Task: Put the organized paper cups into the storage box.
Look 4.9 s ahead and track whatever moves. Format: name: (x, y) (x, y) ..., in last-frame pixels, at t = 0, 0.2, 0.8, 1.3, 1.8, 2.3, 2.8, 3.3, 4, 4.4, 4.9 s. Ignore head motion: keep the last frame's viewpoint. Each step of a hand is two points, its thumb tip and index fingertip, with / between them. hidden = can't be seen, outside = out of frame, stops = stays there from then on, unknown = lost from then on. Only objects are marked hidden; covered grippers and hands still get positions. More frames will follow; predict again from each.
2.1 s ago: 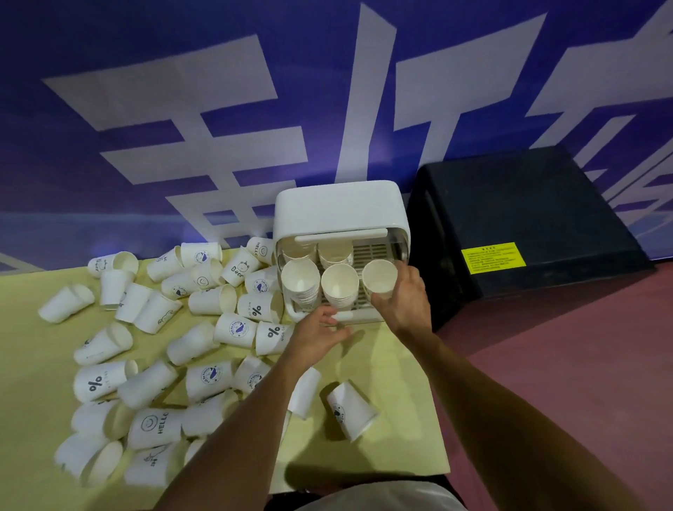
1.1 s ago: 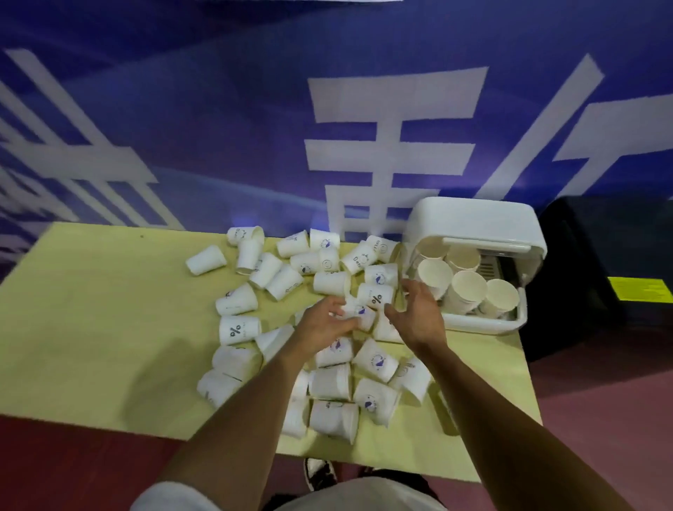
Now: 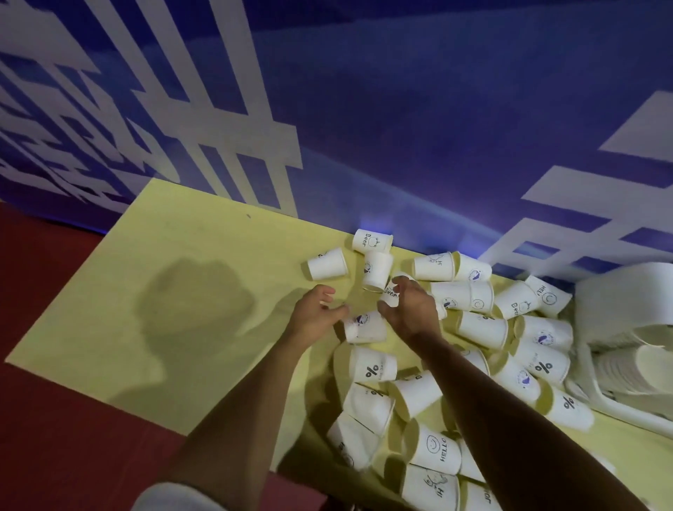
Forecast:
white paper cup: (327, 264) (327, 264) (332, 263) (338, 261) (392, 284) (527, 345) (671, 399) outside outside outside outside
white paper cup with small print: (376, 270) (376, 270) (374, 265) (382, 262) (445, 290) (595, 363) outside outside outside outside outside
left hand: (350, 307)/(336, 294) (341, 286)/(329, 275) (336, 274)/(327, 249) (341, 272)/(330, 250) (402, 300)/(384, 275) (552, 373)/(516, 338) outside/(664, 379) outside outside outside outside
right hand: (379, 305)/(394, 289) (371, 287)/(386, 272) (365, 261)/(394, 260) (370, 263)/(399, 260) (433, 294)/(464, 287) (580, 374)/(607, 354) outside outside outside outside outside

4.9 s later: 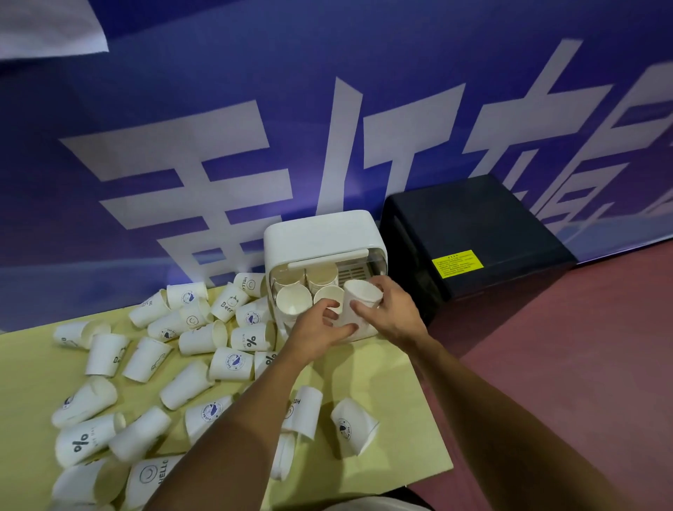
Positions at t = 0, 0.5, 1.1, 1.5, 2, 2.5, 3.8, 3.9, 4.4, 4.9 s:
white paper cup: (361, 303) (373, 285) (364, 295) stops
HELLO smiley paper cup: (304, 412) (304, 412) (304, 412) (304, 412) (304, 412) (310, 407) (299, 361) (298, 361) (298, 364) (319, 354)
paper cup with blue logo: (354, 426) (354, 426) (354, 426) (354, 426) (354, 426) (346, 421) (341, 368) (340, 367) (336, 362) (357, 336)
left hand: (357, 326)/(340, 306) (349, 328)/(334, 317) (341, 331)/(330, 324) (319, 341)/(307, 332) (305, 384)/(293, 369) (322, 410)/(299, 383) (306, 360)/(288, 336) (303, 359)/(285, 337) (294, 373)/(275, 357) (329, 372)/(312, 349)
right hand: (353, 301)/(370, 282) (365, 294)/(382, 269) (358, 305)/(375, 279) (332, 318)/(349, 290) (310, 375)/(327, 345) (334, 421)/(348, 392) (328, 377)/(350, 355) (328, 373)/(349, 348) (324, 372)/(353, 368) (350, 350)/(373, 341)

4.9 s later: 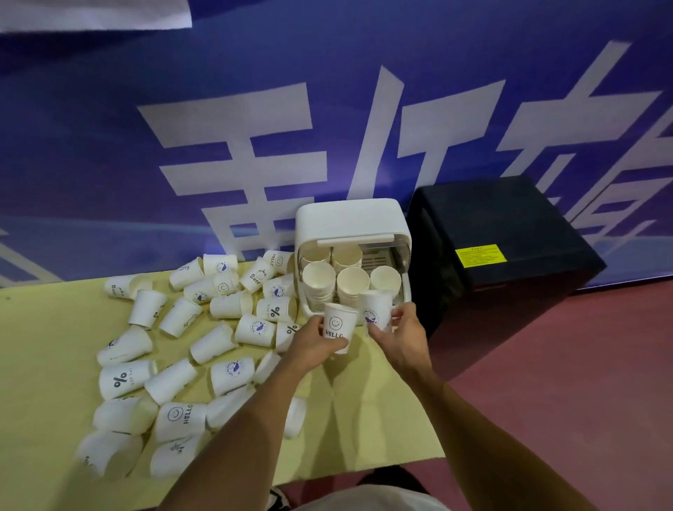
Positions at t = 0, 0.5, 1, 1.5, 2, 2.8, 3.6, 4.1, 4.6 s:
HELLO smiley paper cup: (339, 327) (353, 310) (354, 312) (357, 307) (378, 288) (387, 276) stops
paper cup with blue logo: (376, 312) (396, 273) (392, 266) (388, 275) hidden hidden hidden hidden hidden
left hand: (347, 342)/(332, 321) (364, 328)/(344, 302) (363, 329)/(347, 307) (366, 323)/(351, 304) (374, 318)/(357, 300) (366, 313)/(352, 302) (302, 341)/(287, 334) (253, 362)/(239, 354) (243, 374)/(237, 350)
right hand: (369, 324)/(391, 318) (389, 288)/(410, 267) (384, 281)/(402, 261) (382, 285)/(394, 279) (376, 280)/(395, 267) (384, 282)/(407, 262) (309, 336)/(320, 320) (272, 370)/(282, 348) (271, 377)/(287, 353)

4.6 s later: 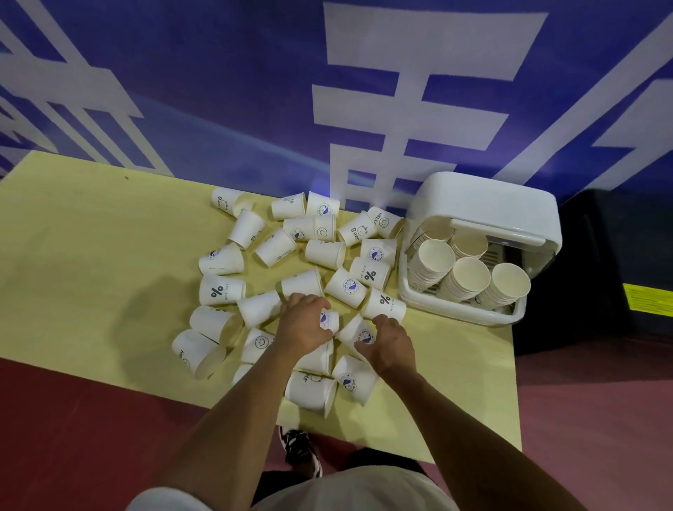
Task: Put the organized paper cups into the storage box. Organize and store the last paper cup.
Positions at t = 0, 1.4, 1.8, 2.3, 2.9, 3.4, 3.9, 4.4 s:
paper cup with blue logo: (325, 320) (349, 294) (405, 283) (459, 295) (468, 300) (469, 305) (476, 306) (479, 304)
paper cup with blue logo: (359, 334) (391, 318) (463, 310) (525, 295) (531, 274) (523, 283) stops
left hand: (332, 329)/(329, 303) (357, 302)/(342, 280) (418, 294)/(400, 264) (473, 296)/(458, 267) (484, 297)/(464, 274) (489, 299)/(464, 283) (490, 300)/(472, 287) (482, 291)/(462, 284)
right hand: (356, 342)/(375, 323) (389, 327)/(405, 313) (453, 319)/(473, 308) (508, 308)/(536, 295) (520, 288)/(536, 275) (516, 301)/(533, 286) (495, 315)/(491, 314) (480, 327)/(500, 315)

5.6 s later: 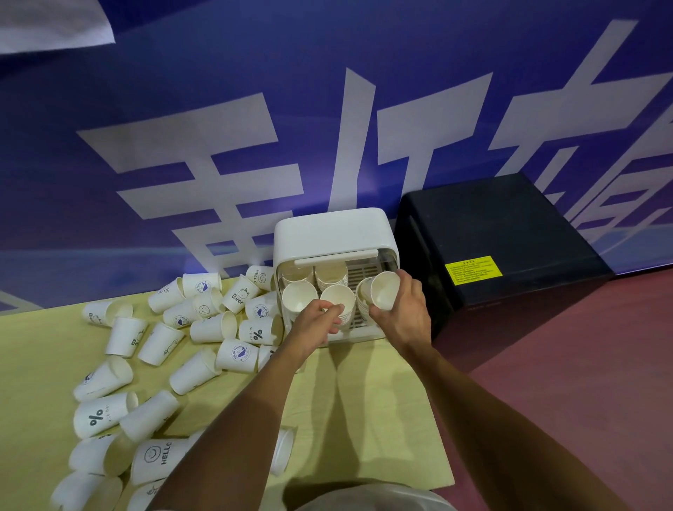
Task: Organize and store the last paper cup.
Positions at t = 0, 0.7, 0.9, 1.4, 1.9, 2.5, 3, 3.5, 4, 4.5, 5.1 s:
HELLO smiley paper cup: (86, 494) (86, 494) (86, 494) (86, 494) (86, 494) (86, 494) (84, 497) (83, 501) (52, 442) (208, 362) (319, 317)
paper cup with percent sign: (102, 456) (102, 456) (102, 456) (102, 456) (102, 456) (102, 456) (94, 454) (88, 453) (89, 395) (245, 346) (370, 302)
left hand: (342, 303)/(337, 307) (327, 312)/(323, 315) (298, 328)/(299, 331) (230, 372)/(230, 373) (148, 411)/(151, 411) (55, 462)/(54, 464) (54, 489)/(49, 492) (70, 486)/(60, 490) (30, 434)/(17, 438) (187, 351)/(175, 338) (310, 319)/(297, 314)
right hand: (369, 307)/(396, 273) (349, 318)/(373, 288) (324, 333)/(345, 302) (258, 378)/(277, 350) (181, 411)/(198, 374) (94, 449)/(107, 410) (91, 466)/(98, 431) (81, 475)/(101, 436) (74, 418)/(100, 379) (234, 364)/(256, 333) (357, 323)/(389, 303)

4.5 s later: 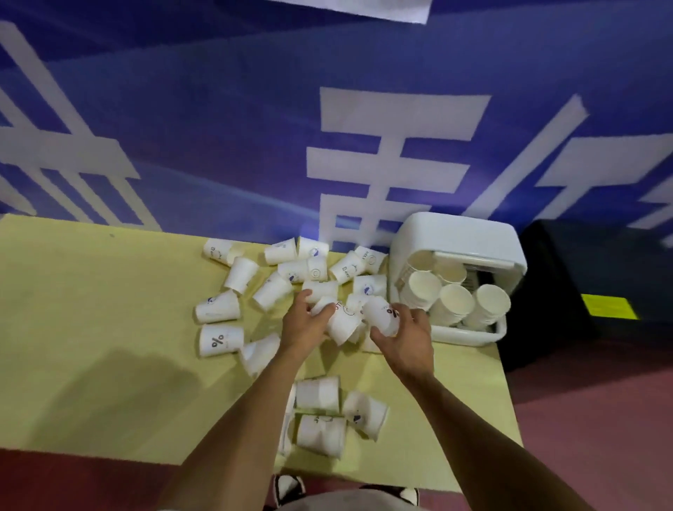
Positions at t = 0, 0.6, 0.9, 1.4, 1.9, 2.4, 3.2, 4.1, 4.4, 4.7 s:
stack of white paper cups: (487, 307) (487, 307) (487, 307) (487, 307) (487, 307) (487, 307) (488, 299) (492, 280) (486, 283) (486, 283)
HELLO smiley paper cup: (338, 320) (457, 309) (470, 296) (467, 302) (470, 294) (464, 291) (460, 299) stops
paper cup with percent sign: (382, 315) (511, 309) (521, 300) (513, 299) (507, 298) (497, 299) (492, 294) (495, 274) stops
left hand: (333, 304)/(314, 290) (458, 308)/(443, 299) (476, 298)/(442, 301) (481, 320)/(464, 301) (491, 316)/(460, 288) (472, 308)/(449, 285) (470, 319)/(456, 313) (432, 322)/(421, 322) (420, 327)/(409, 322) (373, 320)/(361, 310)
right hand: (373, 328)/(392, 307) (496, 324)/(527, 315) (510, 313)/(542, 297) (496, 306)/(525, 281) (489, 306)/(520, 289) (481, 307)/(507, 292) (476, 312)/(498, 293) (475, 296)/(501, 289) (476, 313)/(494, 299) (418, 307)/(432, 290)

